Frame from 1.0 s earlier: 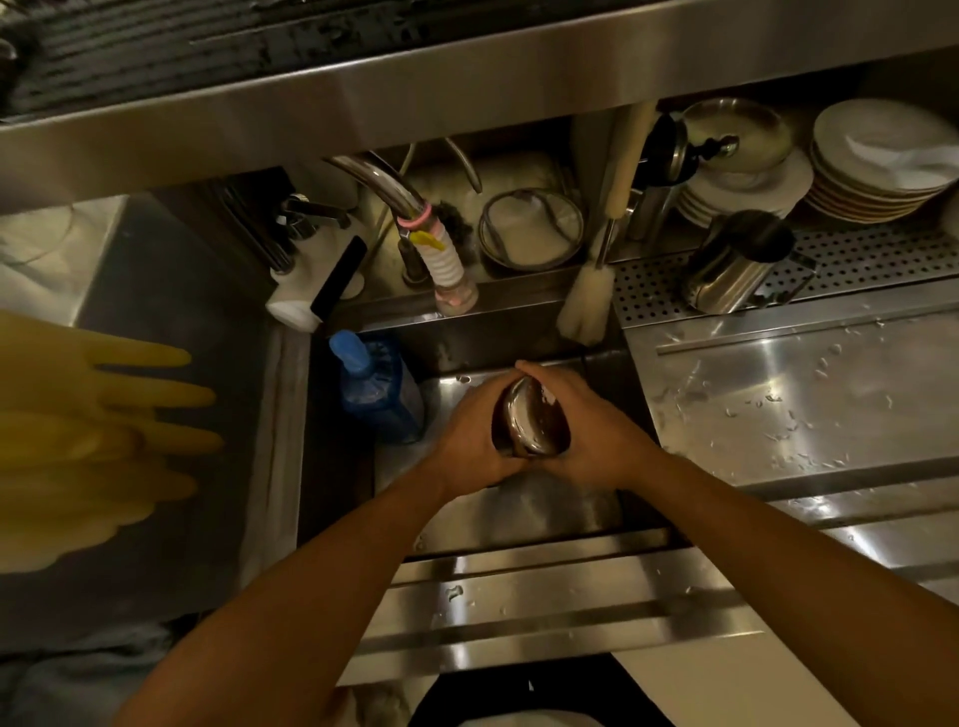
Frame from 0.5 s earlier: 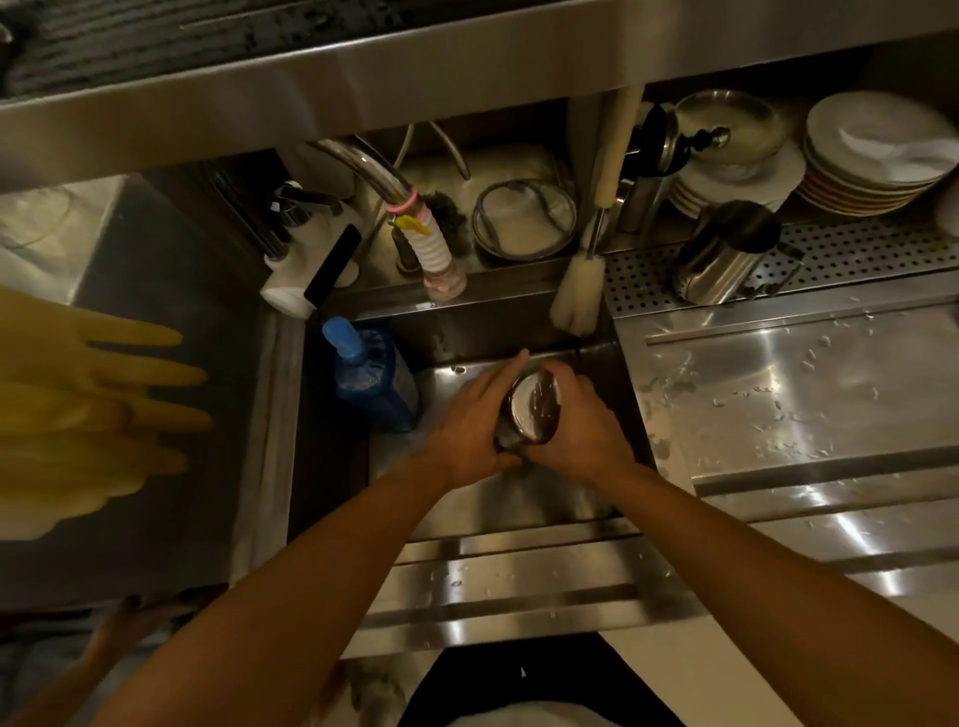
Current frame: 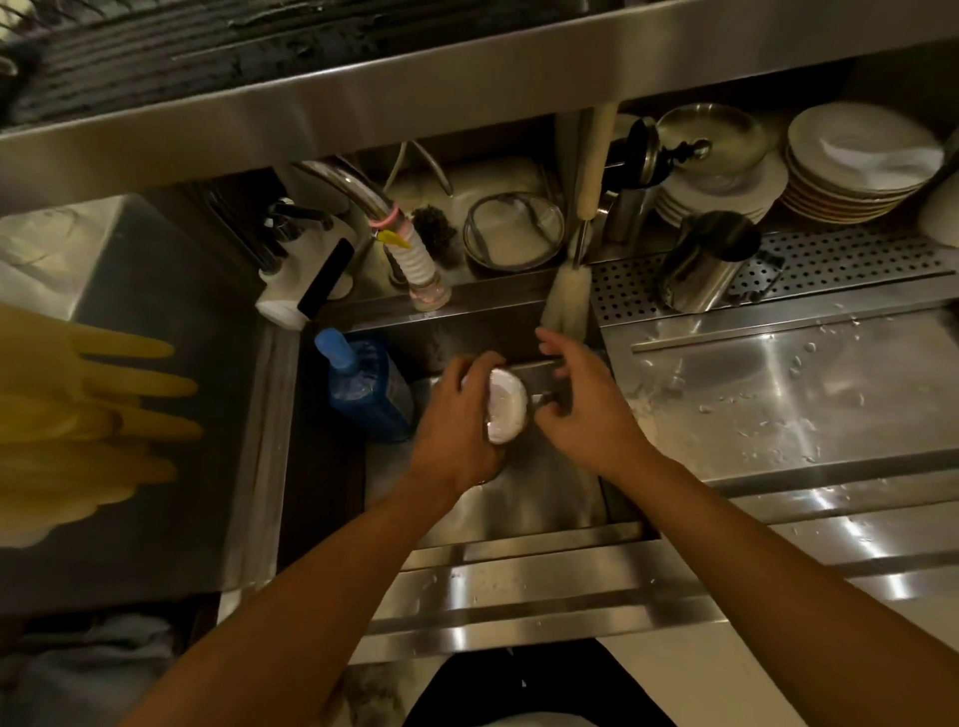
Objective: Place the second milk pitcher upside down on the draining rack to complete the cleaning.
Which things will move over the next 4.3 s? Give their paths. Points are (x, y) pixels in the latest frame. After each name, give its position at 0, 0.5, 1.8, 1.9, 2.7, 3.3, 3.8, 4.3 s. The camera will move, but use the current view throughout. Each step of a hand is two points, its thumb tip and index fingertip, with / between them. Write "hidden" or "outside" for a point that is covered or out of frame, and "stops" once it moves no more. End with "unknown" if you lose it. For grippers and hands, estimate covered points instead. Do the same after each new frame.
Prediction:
larger stainless steel milk pitcher: (503, 406) (508, 409) outside hidden outside outside outside outside
right hand: (538, 409)/(541, 331) (547, 418)/(528, 375) unknown

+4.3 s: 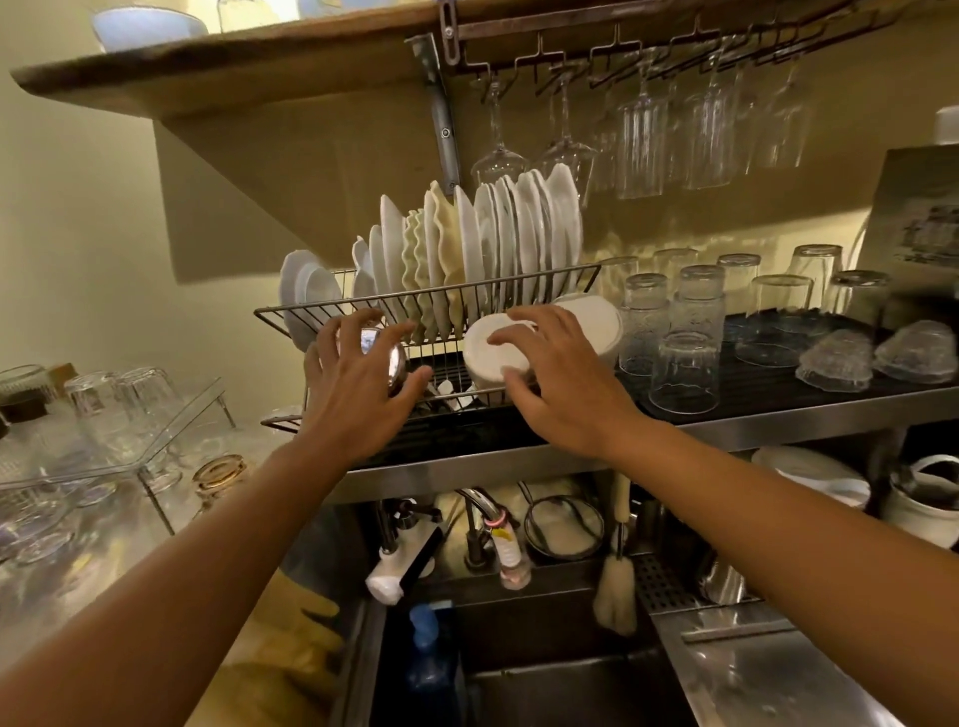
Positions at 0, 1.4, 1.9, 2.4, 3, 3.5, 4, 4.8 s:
smaller stainless steel milk pitcher: (721, 577) (729, 554) (736, 562) (654, 630) (578, 644) (564, 550) (416, 337) (233, 355)
left hand: (428, 369)/(414, 325) (733, 587)/(705, 533) (741, 623)/(703, 536) (663, 689)/(647, 584) (611, 681)/(581, 612) (597, 563)/(567, 496) (452, 357)/(429, 276) (270, 393)/(250, 312)
right hand: (510, 370)/(496, 339) (755, 565)/(750, 533) (773, 564)/(766, 564) (695, 636)/(699, 654) (644, 631)/(632, 637) (596, 491)/(583, 498) (518, 309)/(499, 310) (377, 384)/(357, 361)

